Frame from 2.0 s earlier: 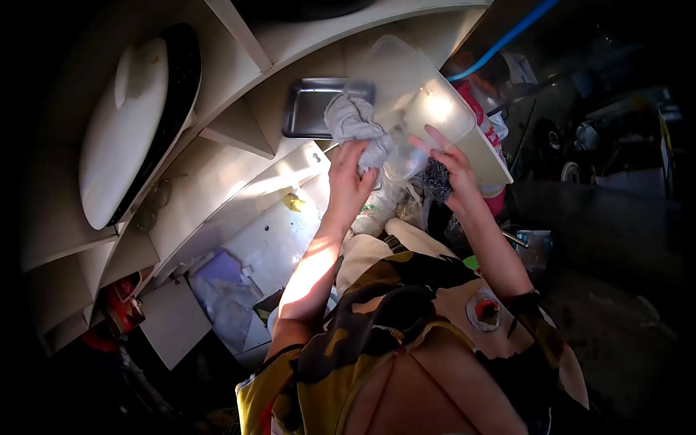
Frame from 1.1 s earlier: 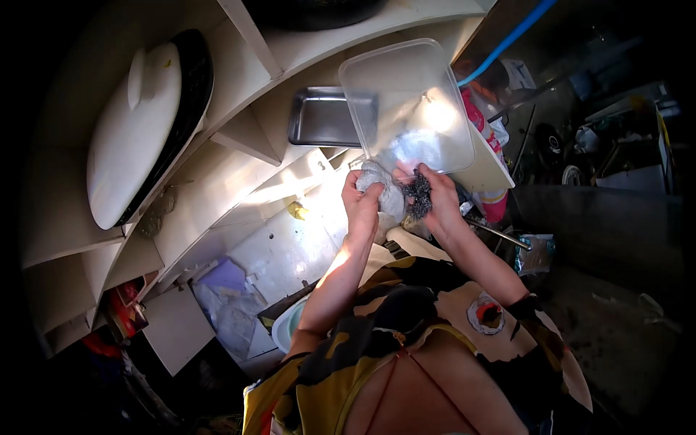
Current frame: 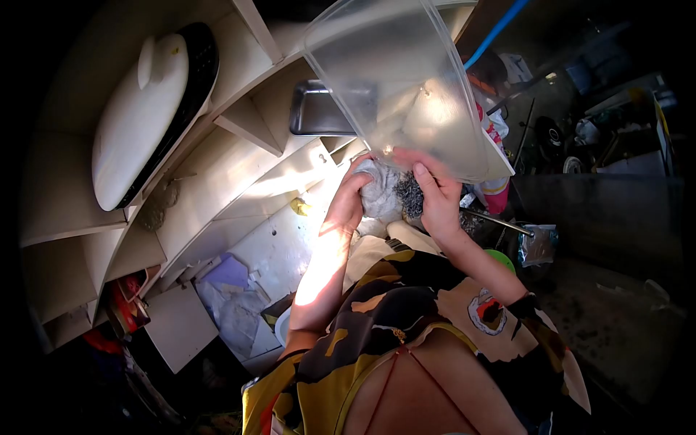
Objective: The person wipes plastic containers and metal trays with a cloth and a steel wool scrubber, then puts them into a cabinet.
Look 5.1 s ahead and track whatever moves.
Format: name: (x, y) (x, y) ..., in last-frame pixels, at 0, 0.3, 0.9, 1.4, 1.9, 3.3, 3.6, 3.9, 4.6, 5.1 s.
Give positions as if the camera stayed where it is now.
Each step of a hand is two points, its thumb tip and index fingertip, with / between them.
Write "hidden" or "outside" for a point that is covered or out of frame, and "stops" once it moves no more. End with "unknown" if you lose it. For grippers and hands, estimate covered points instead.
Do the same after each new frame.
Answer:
grey cloth: (380, 190) (378, 190) (371, 170) (369, 192) (368, 186) (361, 184) (357, 187) (356, 188) (357, 185) (344, 166)
steel wool scrubber: (410, 196) (402, 206) (401, 204) (398, 195) (388, 196) (401, 185) (401, 186) (401, 183) (409, 181) (412, 185)
clear plastic container: (397, 87) (368, 98) (371, 91) (378, 80) (349, 85) (397, 61) (396, 70) (397, 68) (424, 49) (412, 58)
left hand: (372, 176)/(376, 150) (373, 169)/(377, 158) (379, 164)/(377, 158) (366, 164)/(369, 154) (365, 159)/(370, 151) (347, 160)/(352, 145) (339, 164)/(343, 146) (344, 163)/(343, 142) (327, 154)/(334, 140) (294, 136)/(324, 128)
right hand: (419, 163)/(405, 151) (410, 177)/(398, 166) (410, 173)/(399, 160) (409, 162)/(397, 146) (397, 168)/(386, 154) (414, 144)/(399, 126) (410, 147)/(397, 130) (412, 142)/(398, 125) (423, 140)/(411, 119) (421, 149)/(411, 132)

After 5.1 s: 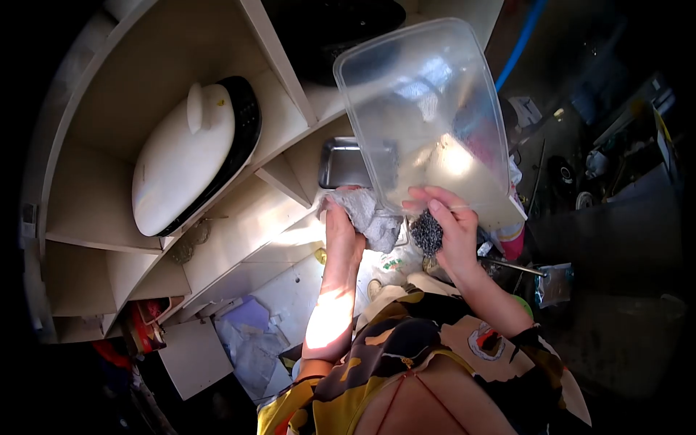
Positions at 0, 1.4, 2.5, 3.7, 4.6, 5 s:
grey cloth: (369, 216) (312, 178) (331, 225) (404, 175) (369, 220) (368, 214)
steel wool scrubber: (426, 233) (466, 255) (497, 229) (475, 245) (455, 135) (411, 145)
clear plastic container: (424, 122) (406, 149) (420, 161) (432, 206) (434, 103) (363, 136)
left hand: (326, 190)/(352, 183) (303, 145)/(305, 134) (323, 171)/(334, 169) (410, 182)/(406, 165) (352, 188)/(358, 196) (353, 188)/(355, 192)
right hand: (433, 202)/(425, 187) (461, 225)/(449, 218) (488, 194)/(482, 191) (456, 234)/(450, 229) (444, 116)/(440, 116) (409, 135)/(397, 128)

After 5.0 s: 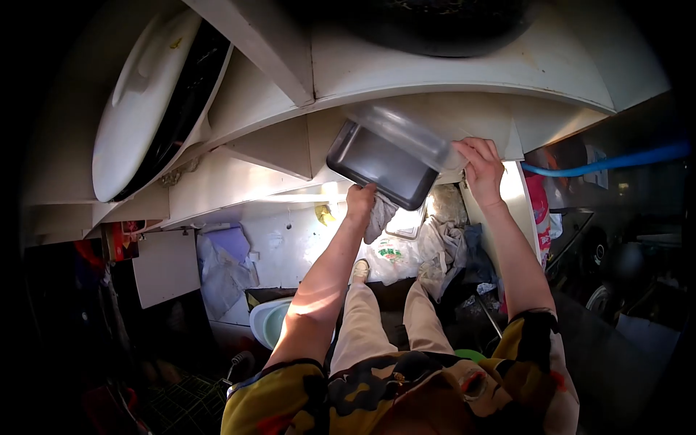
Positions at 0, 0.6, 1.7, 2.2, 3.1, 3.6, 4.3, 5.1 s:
grey cloth: (377, 219) (330, 233) (347, 262) (245, 309) hidden hidden hidden (206, 315)
steel wool scrubber: (465, 175) (482, 217) (447, 260) (337, 302) (205, 403) (208, 388) (216, 371) (265, 304)
clear plastic container: (405, 136) (476, 146) (459, 130) stops
deep stainless steel tray: (384, 164) (378, 167) (380, 186) (248, 250) (201, 429) (201, 414) (190, 383) (225, 273)
left hand: (372, 181)/(373, 184) (355, 202)/(349, 192) (352, 220)/(357, 213) (238, 281)/(232, 271) unknown
right hand: (469, 158)/(458, 143) (490, 199)/(491, 192) (438, 230)/(434, 222) (324, 278)/(322, 274) (202, 398)/(185, 403) (202, 387)/(180, 378) (192, 364)/(197, 353) (242, 288)/(240, 282)

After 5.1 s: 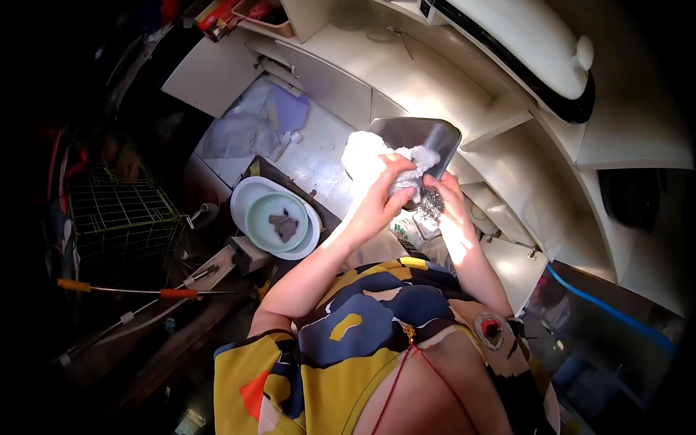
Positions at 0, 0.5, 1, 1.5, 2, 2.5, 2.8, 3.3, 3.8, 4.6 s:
grey cloth: (386, 163) (450, 182) (435, 187) (464, 235) (506, 203) (500, 188) (498, 219) (454, 220) (468, 205) (468, 200)
steel wool scrubber: (431, 203) (459, 228) (483, 287) (491, 257) (474, 248) (504, 248) (522, 248) (552, 248) (492, 222) hidden
clear plastic container: (540, 214) (540, 214) (540, 214) (540, 214) (540, 214) (540, 214) (540, 214) (557, 223) (509, 178) (515, 178)
deep stainless steel tray: (416, 150) (466, 181) (492, 231) (504, 210) (517, 180) (517, 169) (511, 177) stops
left hand: (414, 190)/(415, 167) (451, 184)/(453, 175) (448, 166)/(448, 170) (488, 214)/(490, 222) (526, 193)/(526, 192) (530, 200)/(525, 194) (510, 215)/(507, 209) (469, 201)/(468, 201) (484, 188)/(480, 187) (488, 175)/(483, 175)
right hand: (424, 176)/(422, 169) (462, 199)/(458, 189) (490, 266)/(490, 254) (505, 241)/(503, 234) (485, 233)/(482, 231) (528, 236)/(537, 228) (534, 231)/(536, 229) (564, 244)/(565, 246) (504, 217)/(506, 216) (524, 209)/(528, 201)

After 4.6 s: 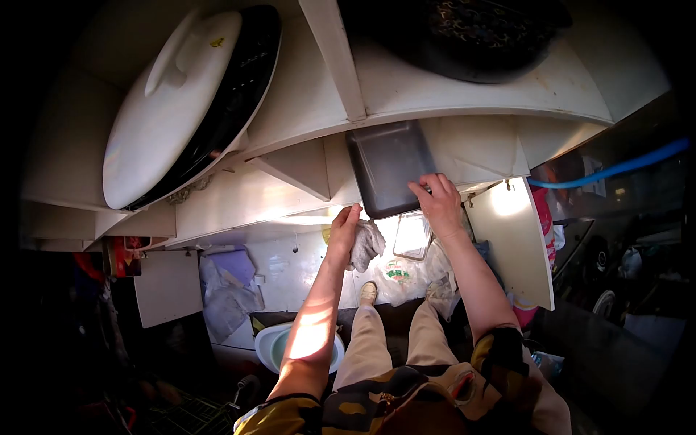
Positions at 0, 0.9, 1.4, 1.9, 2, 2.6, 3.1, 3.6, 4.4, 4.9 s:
grey cloth: (367, 245) (373, 241) (370, 234) (366, 245) (364, 247) (360, 235) (361, 234) (359, 230) (396, 339) (381, 228)
steel wool scrubber: hidden (442, 214) (444, 209) (455, 205) (457, 204) (474, 198) (443, 196) (423, 206) (442, 330) (445, 305)
clear plastic container: (391, 167) (393, 169) (392, 165) (391, 166) (391, 166) (391, 166) (391, 166) (386, 157) (434, 281) (434, 267)
clear plastic container: (473, 147) (473, 147) (473, 147) (473, 147) (478, 146) (421, 166) (392, 165) (386, 155) (432, 282) (433, 269)
deep stainless steel tray: (391, 169) (391, 169) (391, 169) (391, 169) (391, 169) (391, 169) (391, 169) (387, 157) (435, 280) (435, 267)
white cabinet door: (301, 221) (301, 221) (301, 221) (301, 221) (301, 221) (301, 221) (301, 221) (301, 221) (301, 221) (328, 218)
left hand: (357, 204)/(360, 205) (372, 214)/(366, 204) (367, 203)/(360, 195) (360, 216)/(354, 208) (358, 217)/(352, 208) (353, 195)/(355, 191) (364, 201)/(355, 185) (359, 190)/(354, 186) (399, 311)/(399, 299) (380, 215)/(384, 190)
right hand: (422, 193)/(415, 183) (439, 188)/(442, 185) (441, 185)/(443, 182) (499, 185)/(500, 180) (505, 180)/(506, 176) (468, 172)/(465, 165) (437, 173)/(442, 164) (424, 175)/(421, 174) (452, 311)/(453, 300) (452, 289)/(452, 280)

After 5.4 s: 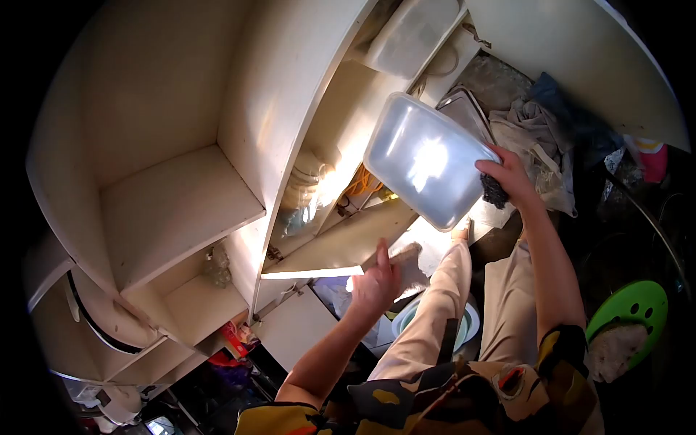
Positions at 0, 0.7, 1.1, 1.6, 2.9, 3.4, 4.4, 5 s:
grey cloth: (407, 271) (408, 267) (403, 264) (381, 217) (447, 306) (456, 257) (445, 272) (468, 347)
steel wool scrubber: (494, 189) (372, 156) (355, 150) (466, 204) (519, 269) (503, 194) (517, 215) outside
clear plastic container: (428, 161) (337, 137) (330, 137) (335, 131) stops
clear plastic container: (428, 162) (338, 138) (331, 138) (335, 131) stops
deep stainless steel tray: (428, 161) (336, 137) (329, 137) (334, 131) stops
white cabinet door: (337, 248) (344, 249) (340, 249) (328, 209) (330, 201) stops
clear lid with grey rim: (465, 117) (465, 117) (465, 117) (465, 117) (465, 117) (465, 117) (499, 142) hidden
left hand: (394, 267)/(380, 241) (402, 268)/(387, 243) (403, 267)/(388, 242) (371, 200)/(351, 178) (445, 278)/(450, 276) (449, 242)/(461, 240) (439, 254)/(450, 252) (460, 306)/(534, 292)
right hand: (479, 162)/(474, 146) (362, 131)/(365, 122) (345, 126)/(367, 114) (468, 179)/(467, 184) (522, 246)/(516, 240) (503, 177)/(503, 176) (515, 197)/(515, 200) (553, 428)/(564, 417)

